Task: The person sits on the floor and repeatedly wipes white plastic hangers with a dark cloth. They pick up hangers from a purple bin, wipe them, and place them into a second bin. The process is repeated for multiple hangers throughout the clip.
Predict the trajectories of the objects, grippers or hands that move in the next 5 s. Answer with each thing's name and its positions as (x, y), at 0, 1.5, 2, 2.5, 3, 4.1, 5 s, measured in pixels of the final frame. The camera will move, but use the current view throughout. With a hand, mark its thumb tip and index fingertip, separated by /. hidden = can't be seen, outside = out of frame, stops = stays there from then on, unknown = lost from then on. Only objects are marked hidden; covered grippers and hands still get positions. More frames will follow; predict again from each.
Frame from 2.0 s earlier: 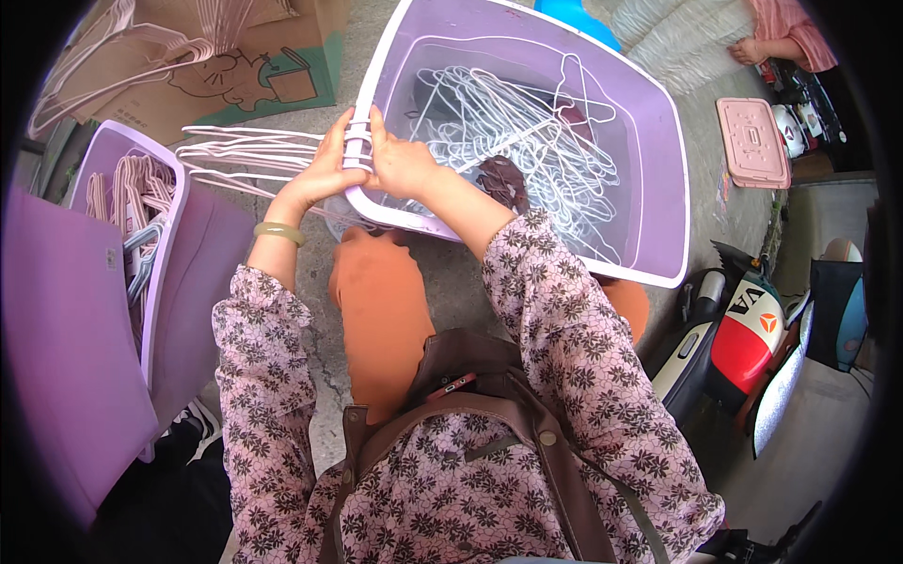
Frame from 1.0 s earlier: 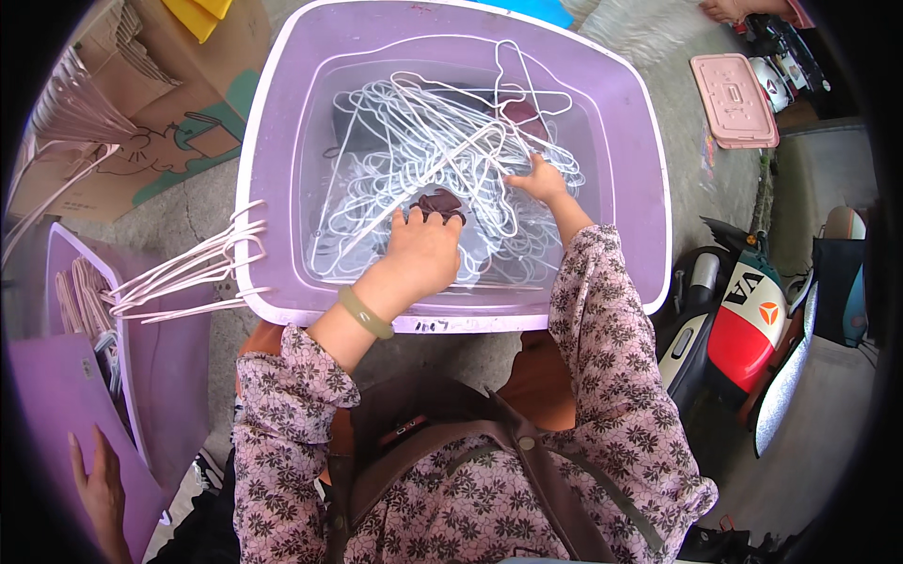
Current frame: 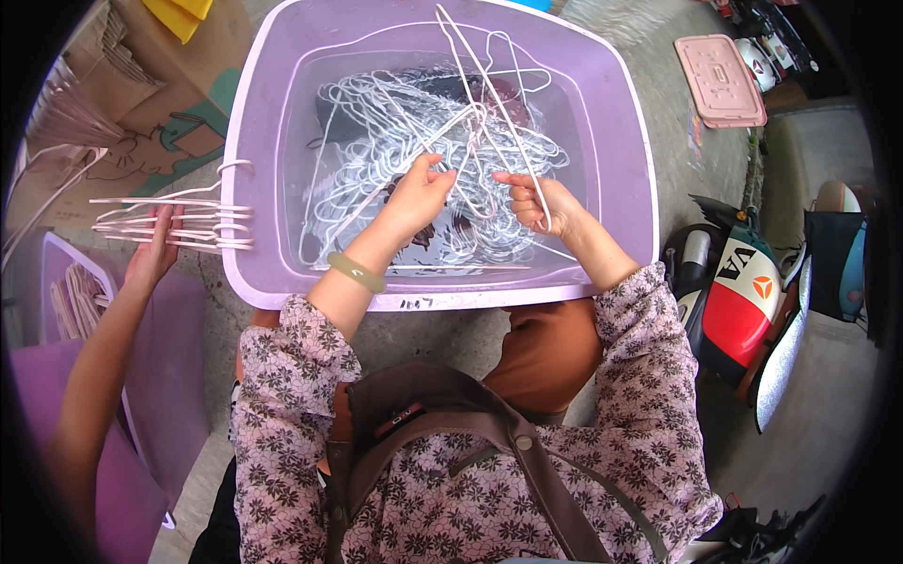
bunch of white plastic hangers: (430, 152) (412, 194) (415, 166) (406, 159) (415, 176) (358, 176) (328, 190)
white plastic hanger: (494, 124) (460, 138) (504, 164) (538, 131) (581, 176) hidden hidden
few white plastic hangers: hidden hidden hidden hidden hidden (460, 148) (418, 148)
left hand: (454, 173)/(438, 160) (436, 221)/(427, 216) (431, 189)/(435, 185) (427, 158)/(444, 158) (431, 185)/(447, 165) (365, 129)/(397, 123) unknown
right hand: (519, 179)/(501, 179) (479, 148)/(471, 152) (557, 170)/(542, 170) (565, 156)/(574, 165) (575, 241)/(572, 287) (388, 257)/(386, 263) (425, 117)/(422, 145)

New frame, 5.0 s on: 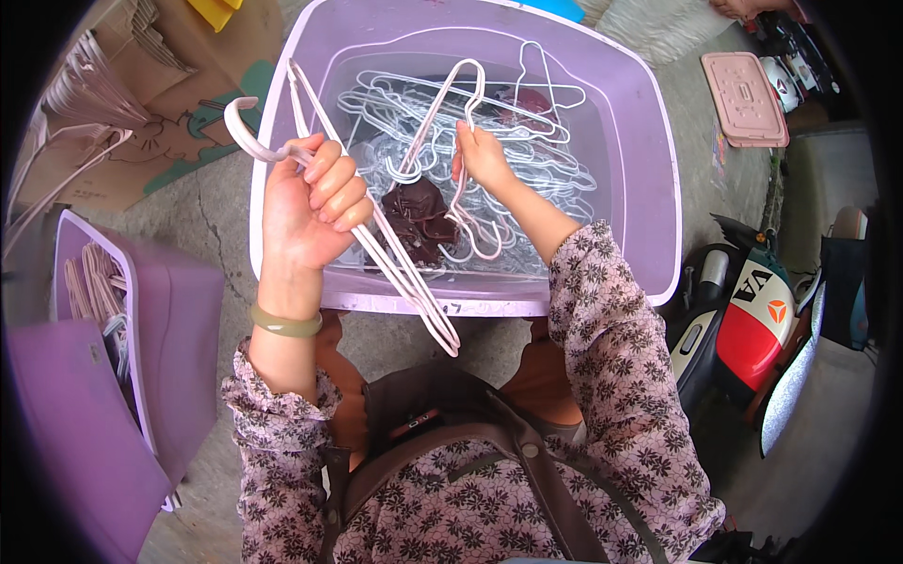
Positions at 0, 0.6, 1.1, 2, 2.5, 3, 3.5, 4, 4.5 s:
bunch of white plastic hangers: (364, 191) (342, 198) (357, 213) (381, 213) (442, 229) (448, 185) (458, 170) (465, 176) (472, 189)
few white plastic hangers: (451, 155) (400, 123) (442, 115) (471, 107) (443, 104) hidden hidden hidden hidden
dark brown cloth: (416, 219) (416, 219) (416, 219) (416, 219) (416, 219) (416, 219) (479, 222) (507, 209) (652, 176)
right hand: (459, 124)/(454, 152) (396, 95)/(396, 111) (421, 39)/(434, 66) (469, 25)/(465, 35) (404, 26)/(410, 37) (486, 207)/(480, 187) (508, 243)/(505, 222) (533, 216)/(543, 209) (734, 184)/(726, 163)

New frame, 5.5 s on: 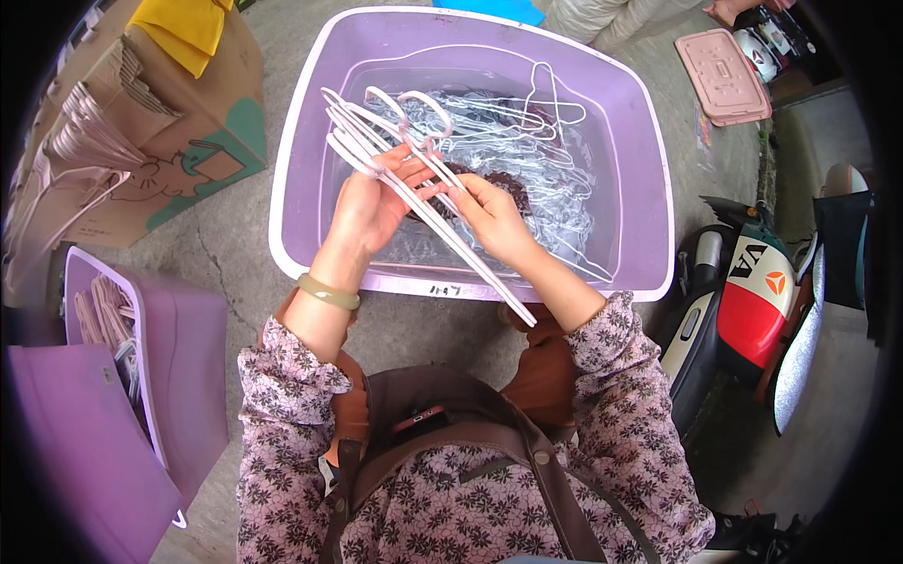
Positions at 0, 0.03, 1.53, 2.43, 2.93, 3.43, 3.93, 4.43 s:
bunch of white plastic hangers: (416, 183) (414, 183) (380, 135) (412, 128) (447, 165) (424, 131) (432, 124) (443, 167)
dark brown cloth: (494, 195) (494, 195) (449, 163) (512, 222) (468, 106) (470, 155) (504, 195) (455, 136)
left hand: (393, 158)/(418, 148) (384, 153)/(414, 145) (371, 113)/(417, 103) (388, 93)/(403, 141) (452, 141)/(454, 197) (418, 103)/(443, 135) (438, 129)/(451, 129) (459, 174)/(467, 177)
right hand: (448, 196)/(440, 199) (453, 196)/(444, 198) (436, 190)/(452, 157) (518, 201)/(517, 186) (452, 104)/(451, 87) (453, 140)/(462, 111) (509, 183)/(500, 166) (456, 140)/(441, 112)

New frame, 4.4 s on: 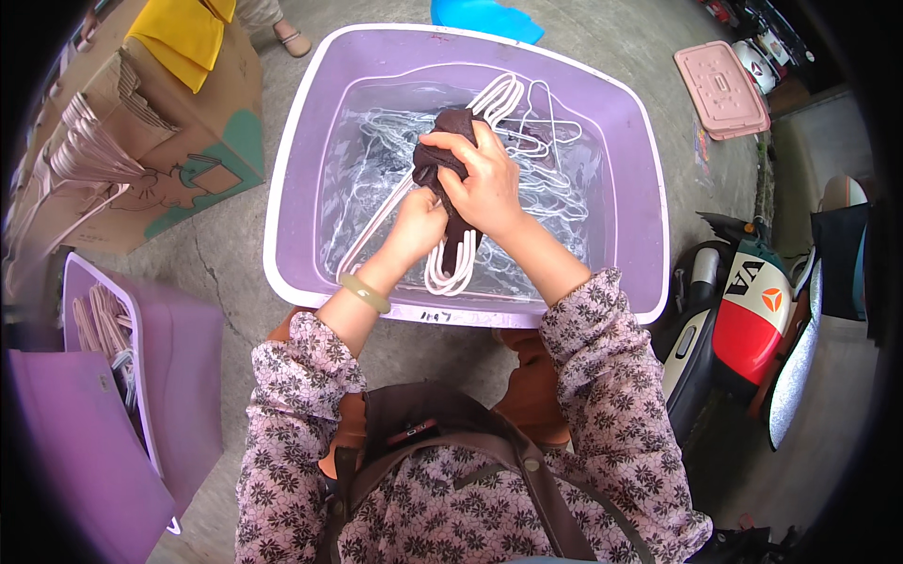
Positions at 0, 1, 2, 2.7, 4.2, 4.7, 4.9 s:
bunch of white plastic hangers: (437, 190) (454, 197) (420, 156) (440, 155) (443, 194) (435, 188) (431, 181)
dark brown cloth: (449, 162) (527, 155) (474, 186) (475, 99) (471, 222) stops
left hand: (453, 199)/(461, 201) (475, 228)/(482, 247) (432, 169)/(437, 149) (454, 183)/(456, 166) (481, 194)/(487, 184) (475, 180)/(481, 163) (471, 174)/(479, 149)
right hand: (450, 166)/(435, 138) (564, 105)/(533, 97) (479, 173)/(475, 154) (479, 58)/(487, 47) (484, 171)/(492, 175) (493, 133)/(487, 149) (468, 212)/(458, 194)

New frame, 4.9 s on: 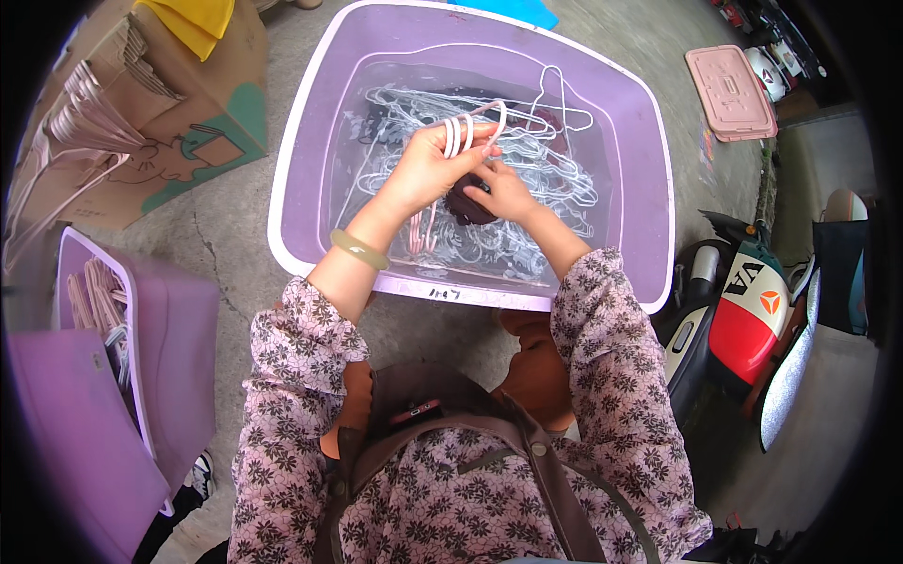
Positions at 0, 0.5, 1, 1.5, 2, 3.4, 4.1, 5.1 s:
bunch of white plastic hangers: (444, 155) (433, 142) (447, 135) (436, 138) (423, 164) (477, 156) (424, 139) (424, 130)
dark brown cloth: (473, 202) (505, 182) (485, 157) (482, 183) (451, 242) (451, 242) (451, 242) (511, 185)
left hand: (487, 150)/(495, 126) (459, 141)/(464, 89) (472, 163)/(492, 126) (464, 181)/(477, 107) (430, 74)/(444, 53) (503, 173)/(475, 128) (430, 108)/(449, 114) (441, 130)/(447, 140)
right hand: (476, 191)/(466, 172) (513, 168)/(519, 151) (481, 151)/(492, 126) (485, 185)/(490, 161) (504, 197)/(505, 156) (509, 158)/(521, 156) (471, 157)/(482, 139) (527, 194)/(515, 155)

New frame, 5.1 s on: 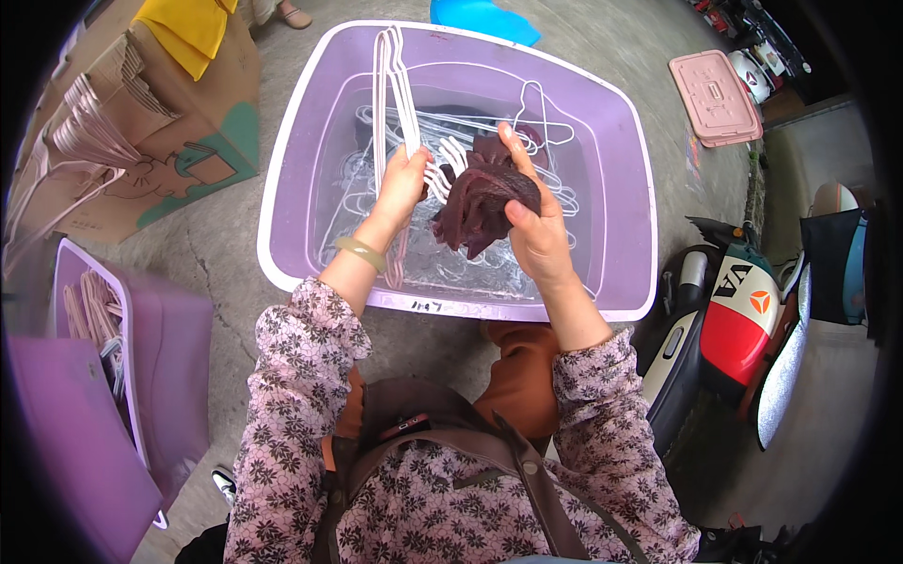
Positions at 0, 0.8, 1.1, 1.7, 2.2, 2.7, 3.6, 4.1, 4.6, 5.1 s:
bunch of white plastic hangers: (406, 148) (409, 139) (392, 133) (368, 138) (365, 130) (419, 139) (373, 131) (476, 159) (405, 174) (174, 200)
dark brown cloth: (484, 197) (485, 206) (491, 199) (494, 227) (467, 184) (477, 186) (467, 236) (472, 247) stops
left hand: (422, 148)/(428, 157) (448, 158)/(438, 161) (411, 117)/(418, 128) (332, 98)/(349, 119) (377, 104)/(393, 136) (430, 123)/(429, 157) (367, 92)/(375, 125) (498, 165)/(489, 183) (336, 144)/(389, 123) (103, 202)/(115, 191)
right hand: (498, 205)/(487, 169) (476, 147)/(473, 158) (501, 146)/(492, 157) (515, 217)/(508, 206) (467, 192)/(488, 168) (476, 186)/(468, 171) (473, 203)/(461, 208) (559, 105)/(532, 111) (519, 107)/(515, 117) (230, 104)/(224, 126)

